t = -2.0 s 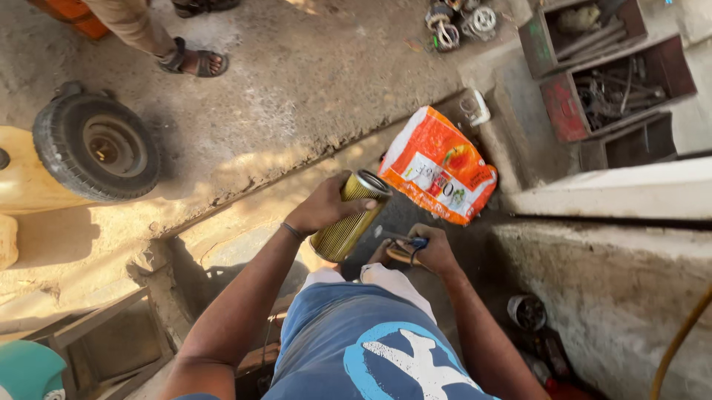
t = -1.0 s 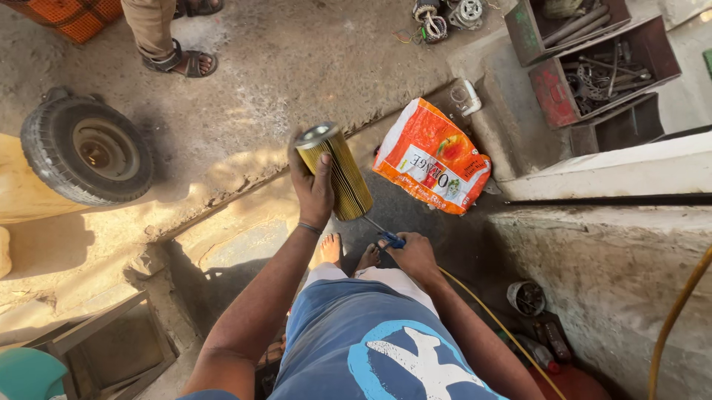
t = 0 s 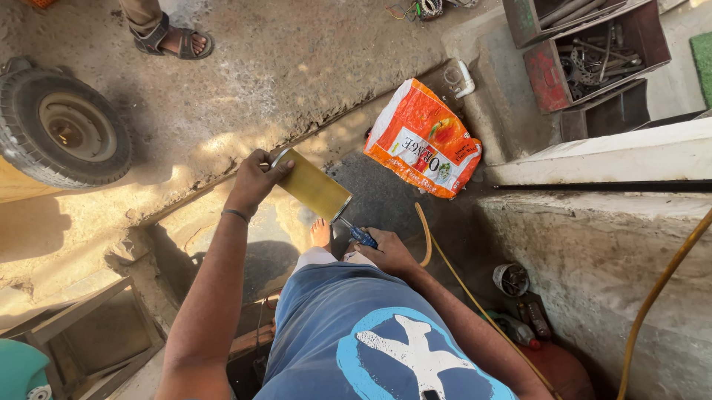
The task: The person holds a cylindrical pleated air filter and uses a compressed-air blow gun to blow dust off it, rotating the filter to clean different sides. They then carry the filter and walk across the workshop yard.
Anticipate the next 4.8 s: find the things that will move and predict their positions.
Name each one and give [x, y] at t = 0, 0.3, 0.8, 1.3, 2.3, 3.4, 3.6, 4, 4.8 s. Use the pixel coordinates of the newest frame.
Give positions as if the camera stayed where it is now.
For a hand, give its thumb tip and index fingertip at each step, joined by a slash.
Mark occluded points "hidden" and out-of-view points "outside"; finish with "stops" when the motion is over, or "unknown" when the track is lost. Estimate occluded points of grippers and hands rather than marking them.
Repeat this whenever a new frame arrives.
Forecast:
dark yellow pleated air filter: [311, 186] [302, 185] [290, 181] [321, 202] [297, 189] [282, 182] [284, 183] [285, 184] [349, 187]
blue air blow gun with yellow hose: [362, 236] [360, 239] [360, 240] [356, 241] [359, 248] [360, 246] [359, 247] [360, 247] [423, 240]
left hand: [292, 164]/[277, 165] [281, 157]/[270, 161] [261, 147]/[256, 157] [283, 166]/[290, 175] [261, 156]/[265, 165] [249, 142]/[257, 149] [251, 143]/[258, 150] [255, 144]/[257, 155] [357, 168]/[332, 156]
right hand: [357, 246]/[361, 243] [355, 249]/[357, 245] [355, 253]/[354, 252] [347, 255]/[349, 250] [358, 258]/[362, 252] [358, 257]/[362, 251] [359, 256]/[363, 251] [359, 256]/[363, 252] [418, 246]/[426, 244]

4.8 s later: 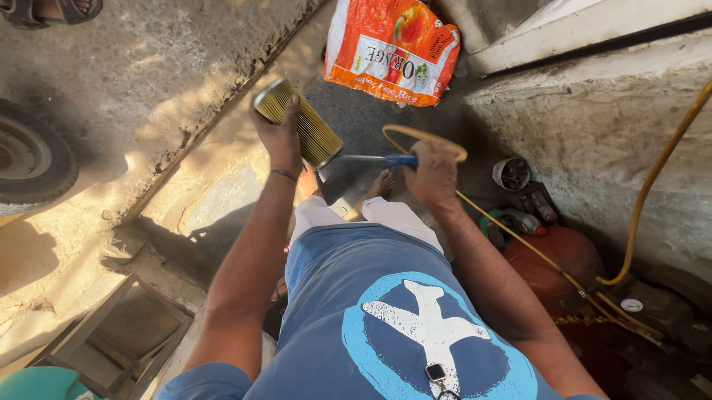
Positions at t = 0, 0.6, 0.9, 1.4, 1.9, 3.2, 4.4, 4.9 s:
dark yellow pleated air filter: [303, 124] [446, 151] [498, 165] [535, 170] [539, 172] [521, 164] [538, 177] [527, 115]
blue air blow gun with yellow hose: [400, 161] [483, 187] [503, 207] [527, 207] [529, 206] [502, 217] [518, 226] [514, 178]
left hand: [302, 100]/[273, 92] [457, 135]/[449, 109] [515, 163]/[496, 124] [552, 173]/[534, 141] [550, 157]/[546, 147] [530, 163]/[508, 171] [551, 177]/[522, 179] [541, 122]/[516, 120]
right hand: [396, 170]/[404, 165] [471, 191]/[482, 191] [495, 205]/[506, 204] [509, 212]/[516, 212] [512, 214]/[520, 210] [572, 304]/[556, 291] [577, 264]/[559, 258] [525, 173]/[498, 184]

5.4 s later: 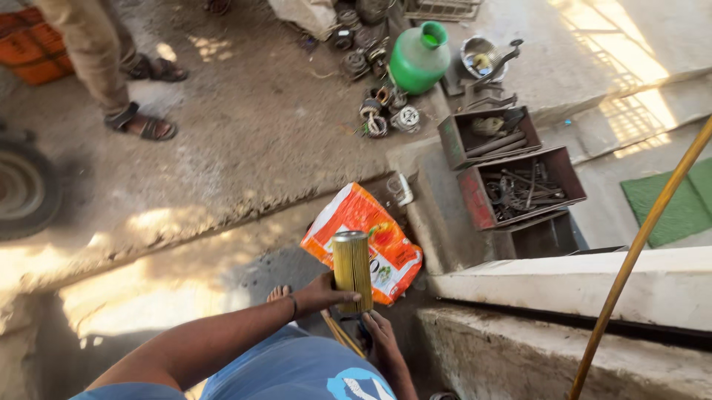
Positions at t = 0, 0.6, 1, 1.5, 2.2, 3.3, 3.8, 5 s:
dark yellow pleated air filter: [352, 272] [338, 196] outside outside hidden hidden hidden hidden
light yellow pleated air filter: hidden hidden outside outside [93, 164] [326, 228] [353, 237] [414, 373]
blue air blow gun with yellow hose: [363, 329] [353, 243] [376, 38] outside outside [343, 273] [369, 270] [419, 387]
left hand: [359, 295]/[359, 277] [338, 214]/[339, 204] [160, 45]/[151, 64] outside [95, 169]/[81, 178] [316, 202]/[307, 213] [351, 217]/[343, 211] [411, 367]/[398, 354]
right hand: [364, 319]/[361, 324] [349, 229]/[349, 239] [382, 10]/[370, 40] outside outside [331, 272]/[336, 263] [397, 357]/[401, 361] outside

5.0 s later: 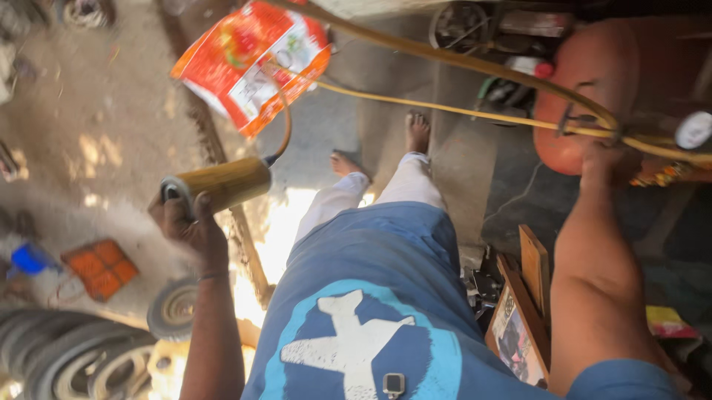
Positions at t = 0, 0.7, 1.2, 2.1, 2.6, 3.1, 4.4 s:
light yellow pleated air filter: [219, 187] [182, 222] [203, 261] [169, 266] [174, 280] [152, 286] [115, 247]
blue air blow gun with yellow hose: [270, 160] [260, 198] [254, 218] [226, 222] [230, 218] [199, 211] [151, 192]
left hand: [205, 193]/[197, 197] [193, 216]/[185, 223] [195, 265]/[205, 260] [163, 267]/[172, 260] [170, 282]/[180, 281] [149, 292]/[165, 289] [116, 257]/[139, 253]
right hand: [604, 135]/[615, 140] [337, 159]/[336, 137] [258, 229]/[252, 213] [229, 233]/[230, 221] [234, 224]/[232, 214] [201, 213]/[197, 209] [155, 197]/[157, 188]

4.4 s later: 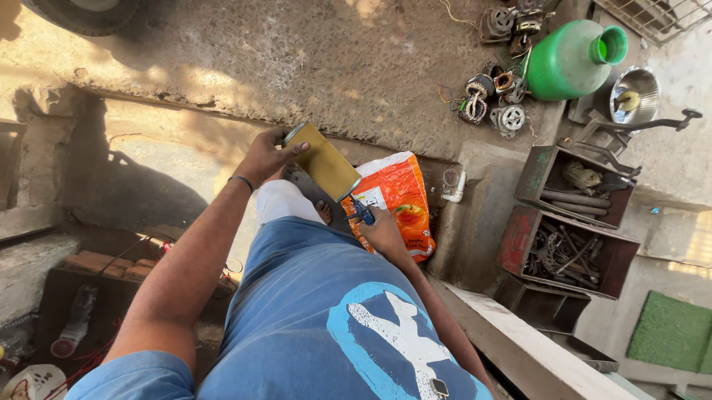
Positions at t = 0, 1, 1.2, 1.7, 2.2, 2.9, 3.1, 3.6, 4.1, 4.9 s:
light yellow pleated air filter: [323, 162] [275, 95] [267, 82] [246, 69] [244, 71] [242, 77] [244, 79] [263, 94] [250, 80] [240, 78]
blue air blow gun with yellow hose: [363, 212] [323, 191] [319, 189] [314, 173] [312, 175] [312, 178] [312, 174] [306, 161] [311, 171] [311, 175]
left hand: [307, 147]/[293, 146] [267, 63]/[261, 56] [262, 52]/[254, 45] [231, 30]/[227, 36] [224, 30]/[223, 37] [224, 35]/[221, 45] [218, 29]/[218, 54] [234, 56]/[242, 64] [236, 52]/[231, 55] [219, 40]/[218, 50]
right hand: [360, 225]/[363, 215] [322, 196]/[326, 188] [317, 193]/[322, 187] [310, 176]/[316, 170] [305, 180]/[314, 172] [304, 180]/[312, 175] [303, 176]/[313, 170] [304, 170]/[311, 171] [307, 174]/[314, 172] [306, 178]/[309, 177]

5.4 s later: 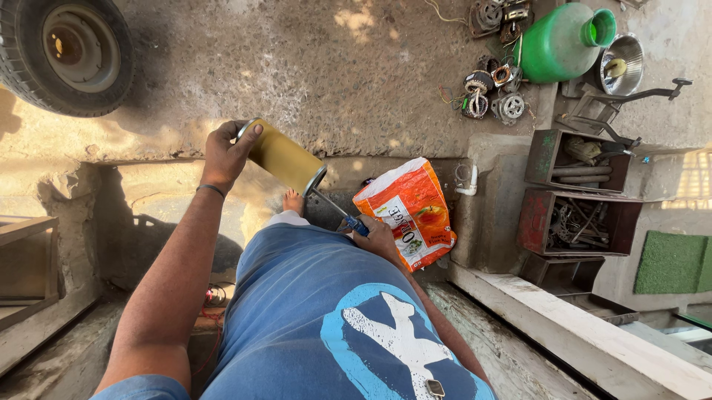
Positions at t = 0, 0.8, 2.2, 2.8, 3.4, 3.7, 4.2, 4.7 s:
light yellow pleated air filter: [283, 158] [286, 164] [339, 161] [377, 192] [394, 221] [398, 217] [407, 211] [410, 209]
blue air blow gun with yellow hose: [356, 224] [354, 223] [390, 222] [400, 257] [417, 269] [422, 269] [424, 270] [440, 253]
left hand: [260, 127]/[254, 130] [264, 135]/[256, 132] [351, 166]/[341, 132] [379, 188]/[379, 159] [399, 223]/[395, 196] [408, 223]/[399, 189] [410, 215]/[404, 185] [412, 211]/[409, 183]
right hand: [354, 232]/[355, 226] [353, 229]/[354, 224] [388, 214]/[394, 221] [403, 245]/[411, 246] [420, 262]/[425, 261] [422, 265]/[429, 264] [426, 260]/[432, 264] [433, 251]/[439, 255]

